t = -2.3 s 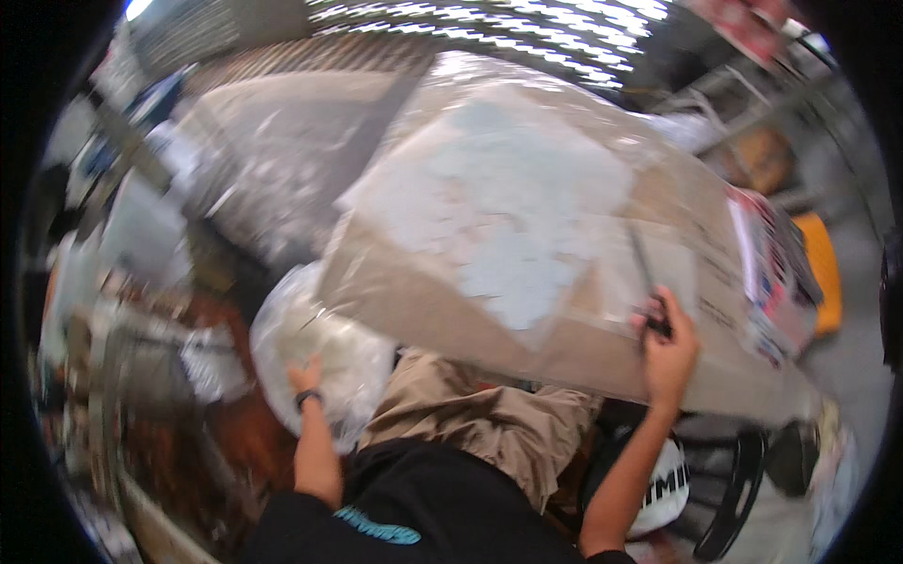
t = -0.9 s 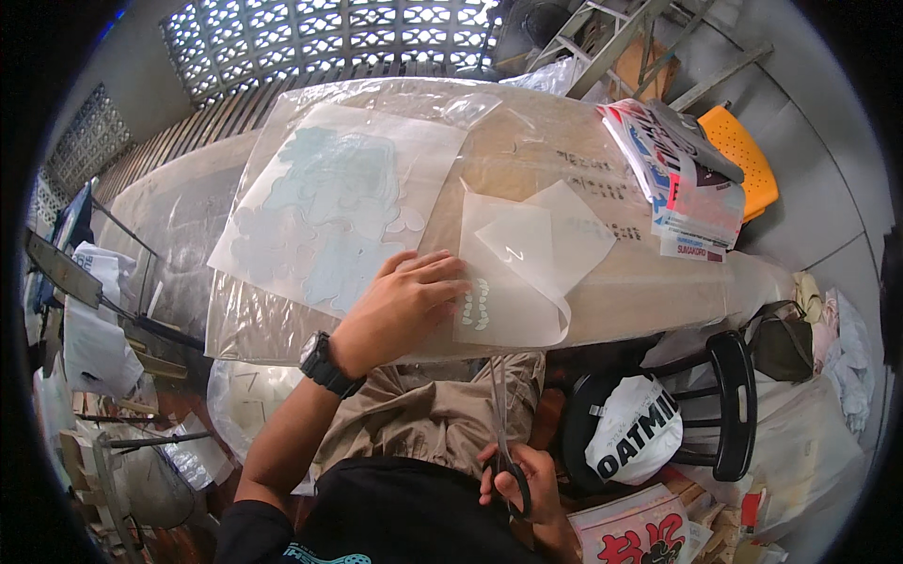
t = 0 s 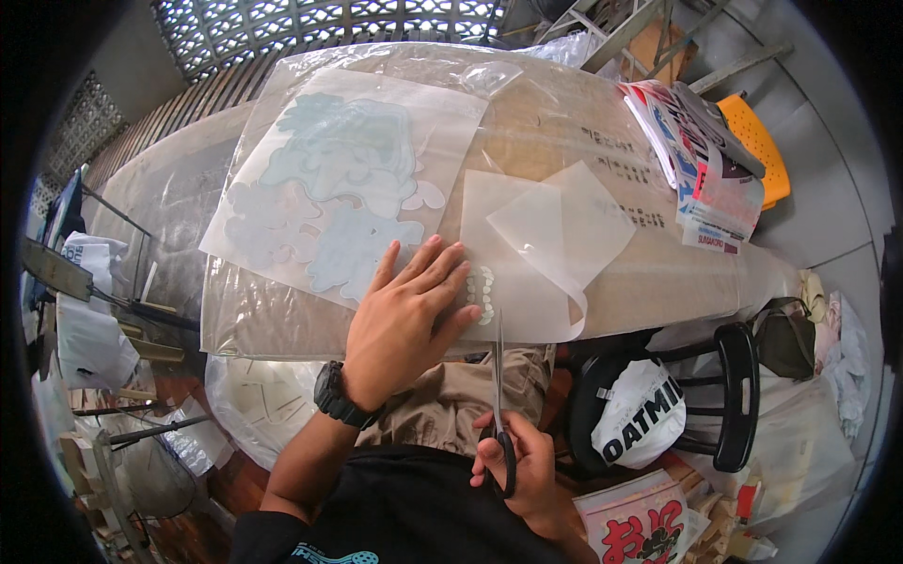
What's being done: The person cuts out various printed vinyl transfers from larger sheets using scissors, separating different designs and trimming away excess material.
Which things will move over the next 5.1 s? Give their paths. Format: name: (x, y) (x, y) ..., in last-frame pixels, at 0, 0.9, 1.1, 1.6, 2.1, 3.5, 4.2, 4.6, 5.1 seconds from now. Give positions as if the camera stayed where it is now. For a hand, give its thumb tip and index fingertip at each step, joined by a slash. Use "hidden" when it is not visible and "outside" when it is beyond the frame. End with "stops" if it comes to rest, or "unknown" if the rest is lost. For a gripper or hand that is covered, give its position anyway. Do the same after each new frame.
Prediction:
black-handled scissors: (498, 416) (497, 415) (496, 416) (497, 397) (499, 377) (524, 425) (592, 333) (468, 304) (431, 377)
translucent transfer film sheet: (533, 257) (534, 258) (533, 257) (536, 257) (535, 257) (544, 267) (496, 315) (462, 335) (408, 305)
left hand: (471, 311)/(460, 267) (473, 313)/(463, 265) (472, 315)/(463, 266) (475, 316)/(463, 266) (476, 316)/(464, 266) (472, 348)/(472, 307) (393, 355)/(424, 342) (386, 345)/(352, 306) (329, 270)/(305, 242)
right hand: (477, 442)/(475, 426) (471, 443)/(476, 430) (468, 442)/(474, 430) (466, 425)/(476, 414) (470, 406)/(480, 401) (503, 459)/(510, 434) (551, 389)/(578, 319) (469, 345)/(482, 297) (424, 450)/(416, 406)

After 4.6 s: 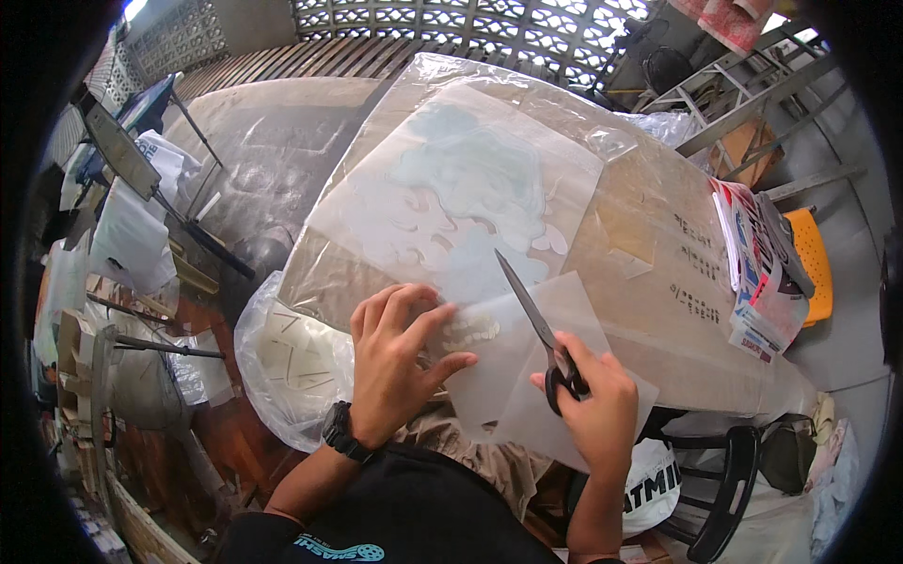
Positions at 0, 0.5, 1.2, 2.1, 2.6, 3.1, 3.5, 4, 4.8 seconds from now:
black-handled scissors: (547, 341) (503, 395) (409, 388) (397, 385) (397, 384) (394, 375) (390, 372) (386, 362) (460, 404)
translucent transfer film sheet: (533, 367) (503, 327) (412, 315) (395, 307) (395, 308) (394, 307) (393, 305) (375, 298) hidden
small transfer with yellow lettering: hidden hidden hidden hidden hidden hidden hidden (300, 295) (274, 310)
left hand: (463, 355)/(446, 310) (444, 271)/(428, 238) (355, 332)/(341, 302) (341, 342)/(325, 314) (339, 340)/(325, 313) (338, 341)/(324, 313) (337, 339)/(324, 312) (328, 310)/(300, 265) (263, 358)/(241, 340)
right hand: (537, 378)/(562, 339) (480, 458)/(476, 418) (401, 433)/(402, 410) (391, 424)/(394, 400) (393, 424)/(397, 399) (391, 417)/(396, 394) (388, 411)/(394, 390) (382, 402)/(387, 378) (454, 447)/(461, 418)

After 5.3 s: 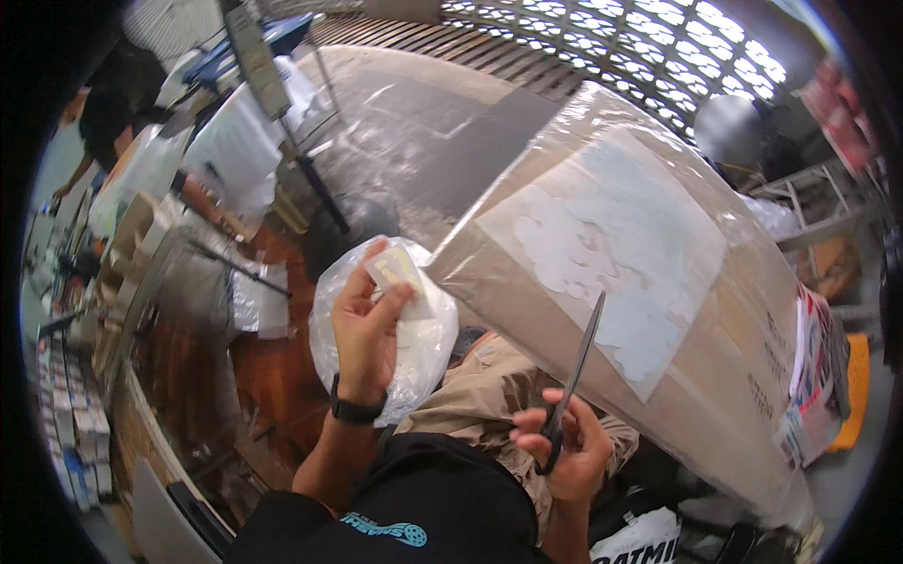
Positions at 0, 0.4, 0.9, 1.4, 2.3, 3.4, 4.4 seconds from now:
black-handled scissors: (570, 388) (700, 380) (646, 443) (654, 439) (660, 444) (654, 440) (740, 434)
small transfer with yellow lettering: (399, 279) (635, 343) (713, 359) (715, 373) (718, 381) (705, 382) (715, 392)
left hand: (400, 289)/(394, 258) (632, 360)/(622, 291) (702, 386)/(725, 350) (706, 401)/(725, 356) (710, 411)/(729, 364) (699, 406)/(712, 366) (696, 410)/(714, 326)
right hand: (512, 436)/(544, 391) (648, 382)/(678, 359) (602, 457)/(623, 440) (616, 449)/(637, 438) (623, 451)/(641, 445) (628, 445)/(635, 442) (708, 423)/(726, 409)

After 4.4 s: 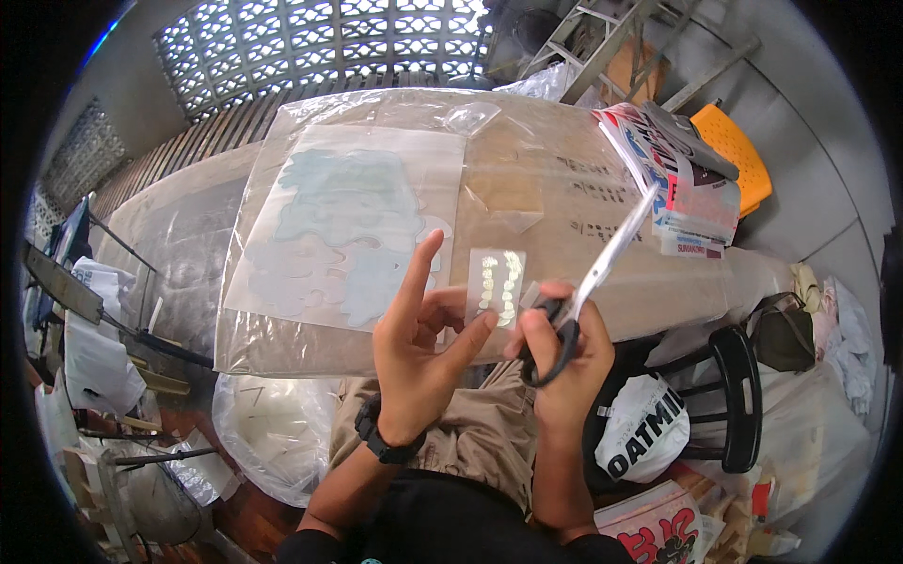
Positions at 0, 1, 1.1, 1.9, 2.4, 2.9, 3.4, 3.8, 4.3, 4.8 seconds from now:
black-handled scissors: (578, 299) (496, 379) (498, 379) (502, 375) (508, 370) (508, 362) (511, 357) (514, 350) (556, 345) (577, 300)
small transfer with yellow lettering: (495, 288) (481, 268) (485, 269) (490, 271) (495, 277) (498, 281) (502, 287) (504, 287) (464, 289) (505, 315)
left hand: (490, 318)/(438, 233) (487, 317)/(475, 261) (493, 322)/(477, 259) (497, 321)/(482, 260) (500, 324)/(488, 267) (501, 324)/(490, 270) (503, 329)/(493, 273) (503, 325)/(499, 275) (467, 314)/(455, 284) (486, 315)/(491, 266)
right hand: (523, 318)/(541, 287) (458, 419)/(470, 395) (461, 417)/(473, 395) (467, 411)/(478, 397) (469, 403)/(483, 387) (469, 397)/(484, 384) (475, 390)/(489, 379) (487, 378)/(493, 372) (554, 348)/(526, 356) (527, 331)/(545, 293)

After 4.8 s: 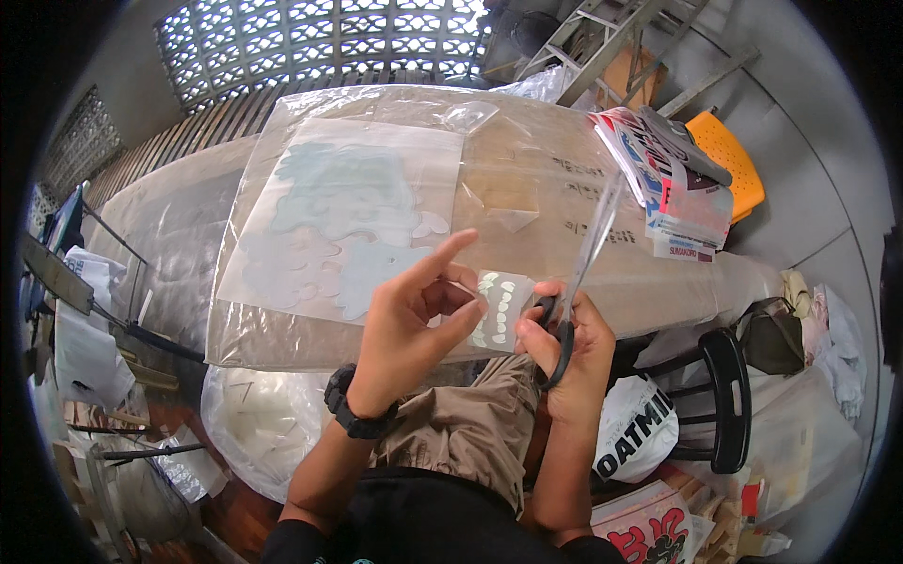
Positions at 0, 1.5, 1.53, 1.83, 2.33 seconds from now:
black-handled scissors: (570, 296) (500, 362) stops
small transfer with yellow lettering: (499, 310) (500, 263) stops
left hand: (481, 310)/(486, 262) (498, 315)/(481, 250) stops
right hand: (520, 327)/(539, 289) (460, 396)/(475, 380) stops

